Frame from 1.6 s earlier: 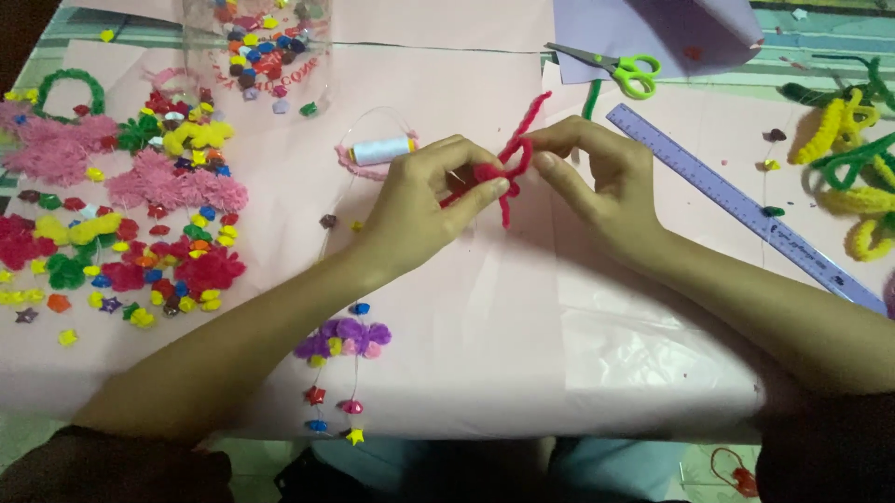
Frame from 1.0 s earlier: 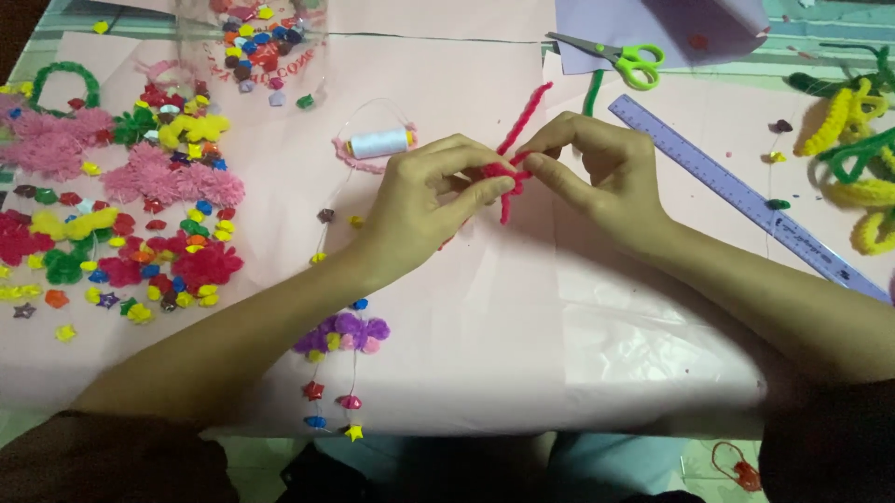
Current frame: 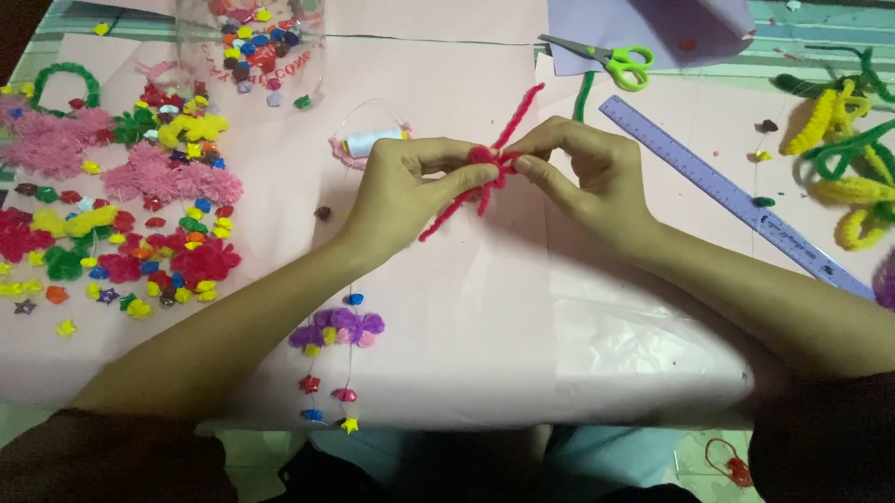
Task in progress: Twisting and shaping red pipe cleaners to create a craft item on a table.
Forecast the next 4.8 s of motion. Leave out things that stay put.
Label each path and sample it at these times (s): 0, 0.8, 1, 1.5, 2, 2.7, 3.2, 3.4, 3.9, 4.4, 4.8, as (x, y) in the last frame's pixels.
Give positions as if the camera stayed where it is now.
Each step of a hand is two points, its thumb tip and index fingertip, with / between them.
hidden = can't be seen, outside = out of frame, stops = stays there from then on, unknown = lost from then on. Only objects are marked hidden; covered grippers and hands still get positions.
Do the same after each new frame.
looped red pipe cleaner craft: (492, 166) (492, 166) (488, 158) (488, 189) (492, 158) (485, 159) (473, 134) (475, 127) (489, 137) (503, 162) (496, 161)
left hand: (495, 172)/(493, 159) (495, 174)/(496, 163) (488, 166)/(489, 160) (493, 174)/(499, 192) (490, 162)/(494, 155) (474, 147)/(490, 148) (463, 136)/(481, 132) (460, 131)/(469, 123) (482, 150)/(487, 141) (488, 168)/(482, 173) (492, 160)/(503, 152)
right hand: (510, 160)/(504, 151) (508, 164)/(501, 157) (502, 162)/(496, 143) (502, 178)/(503, 173) (510, 149)/(505, 144) (547, 143)/(519, 157) (497, 170)/(501, 174) (512, 144)/(509, 140) (493, 179)/(489, 182) (517, 134)/(522, 136) (521, 138)/(518, 148)

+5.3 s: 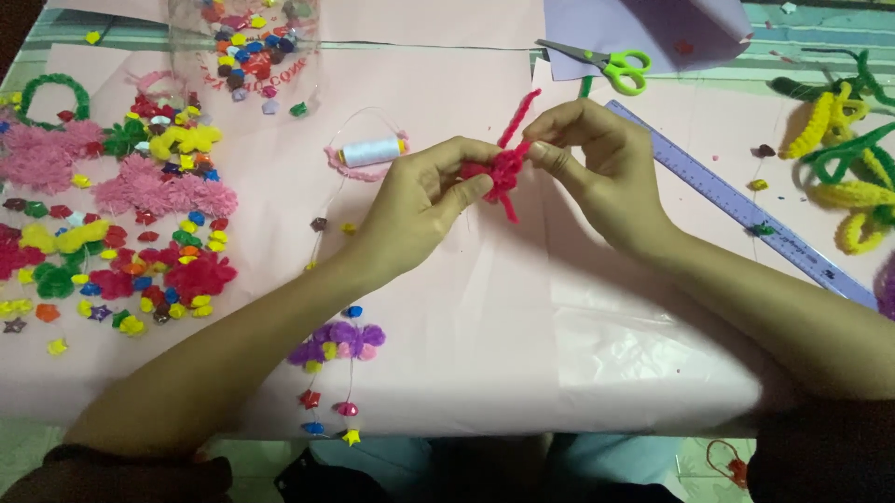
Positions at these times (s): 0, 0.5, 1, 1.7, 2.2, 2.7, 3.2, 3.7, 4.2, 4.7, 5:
looped red pipe cleaner craft: (503, 173) (509, 173) (499, 180) (494, 176) (485, 195) (489, 205) (490, 187) (492, 201) (489, 182) (484, 192) (483, 182)
left hand: (492, 177)/(512, 160) (505, 177)/(500, 160) (497, 187)/(498, 153) (500, 183)/(504, 172) (494, 191)/(495, 194) (499, 205)/(496, 207) (497, 193)/(491, 194) (504, 205)/(495, 203) (493, 190)/(495, 188) (490, 204)/(490, 196) (488, 189)/(489, 181)
right hand: (528, 146)/(533, 138) (506, 175)/(507, 161) (509, 163)/(503, 159) (497, 185)/(490, 160) (497, 187)/(502, 177) (502, 202)/(508, 212) (510, 182)/(498, 162) (521, 196)/(517, 223) (502, 180)/(499, 163) (499, 195)/(500, 221) (503, 177)/(500, 200)

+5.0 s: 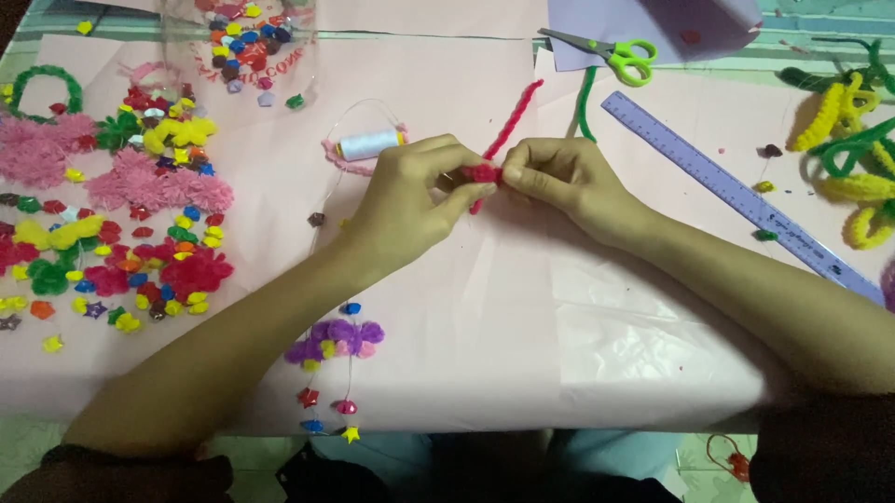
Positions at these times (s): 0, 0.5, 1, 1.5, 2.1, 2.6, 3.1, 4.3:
looped red pipe cleaner craft: (482, 176) (487, 176) (486, 184) (487, 155) (482, 166) (480, 180) (493, 167) (495, 154)
left hand: (487, 183)/(488, 174) (490, 187)/(493, 193) (491, 203)/(492, 198) (483, 165)/(496, 162) (486, 168)/(491, 174) (491, 192)/(481, 187) (489, 177)/(484, 180) (496, 169)/(497, 158)
right hand: (503, 171)/(501, 194) (504, 172)/(505, 182) (502, 180)/(504, 200) (534, 154)/(507, 128) (511, 154)/(498, 144) (497, 185)/(502, 180) (510, 164)/(502, 178) (515, 162)/(509, 170)

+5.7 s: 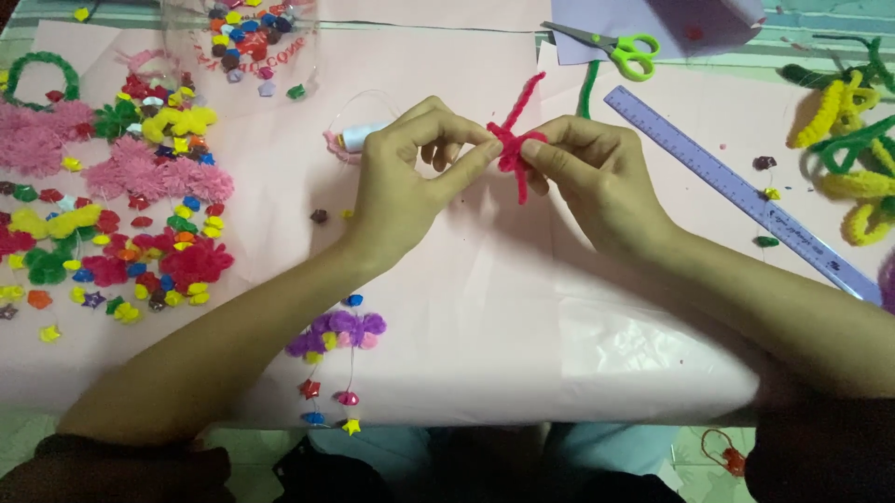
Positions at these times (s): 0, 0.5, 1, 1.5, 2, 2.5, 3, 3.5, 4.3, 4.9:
looped red pipe cleaner craft: (513, 151) (499, 144) (495, 162) (498, 165) (492, 152) (496, 142) (497, 145) (492, 135) (499, 152) (504, 175)
left hand: (493, 147)/(493, 147) (495, 152)/(494, 145) (499, 169)/(501, 159) (494, 172)/(495, 171) (489, 147)/(496, 142) (492, 141)/(491, 137) (496, 139)/(499, 130) (491, 144)/(485, 119) (495, 165)/(490, 147) (501, 172)/(502, 173)
right hand: (528, 147)/(517, 158) (512, 144)/(502, 142) (512, 170)/(506, 184) (507, 145)/(508, 143) (502, 167)/(502, 171) (510, 144)/(511, 148) (512, 144)/(519, 141) (527, 131)/(528, 108) (502, 155)/(493, 148) (509, 181)/(495, 158)

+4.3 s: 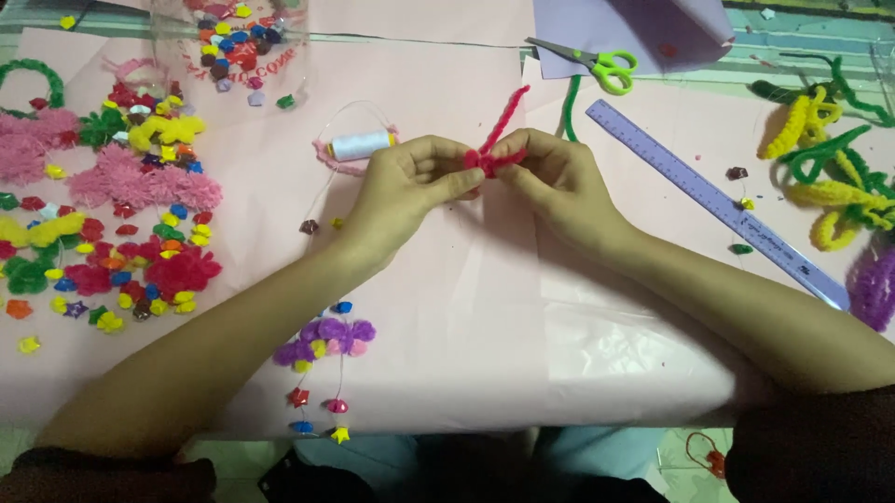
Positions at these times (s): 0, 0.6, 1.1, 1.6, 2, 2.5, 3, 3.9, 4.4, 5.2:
looped red pipe cleaner craft: (487, 162) (492, 184) (483, 169) (497, 199) (503, 208) (507, 175) (493, 182) (475, 170) (482, 176) (479, 164)
left hand: (483, 174)/(478, 158) (489, 182)/(490, 182) (498, 173)/(504, 168) (505, 226)/(496, 224) (505, 222)/(499, 215) (498, 167)/(492, 187) (485, 150)/(492, 162) (483, 184)/(483, 151) (485, 188)/(490, 149) (484, 169)/(480, 147)
right hand: (490, 165)/(480, 158) (497, 190)/(483, 168) (487, 178)/(488, 156) (492, 182)/(477, 170) (490, 176)/(492, 177) (510, 150)/(517, 148) (499, 165)/(507, 158) (489, 163)/(488, 171) (483, 165)/(477, 174) (497, 158)/(488, 162)

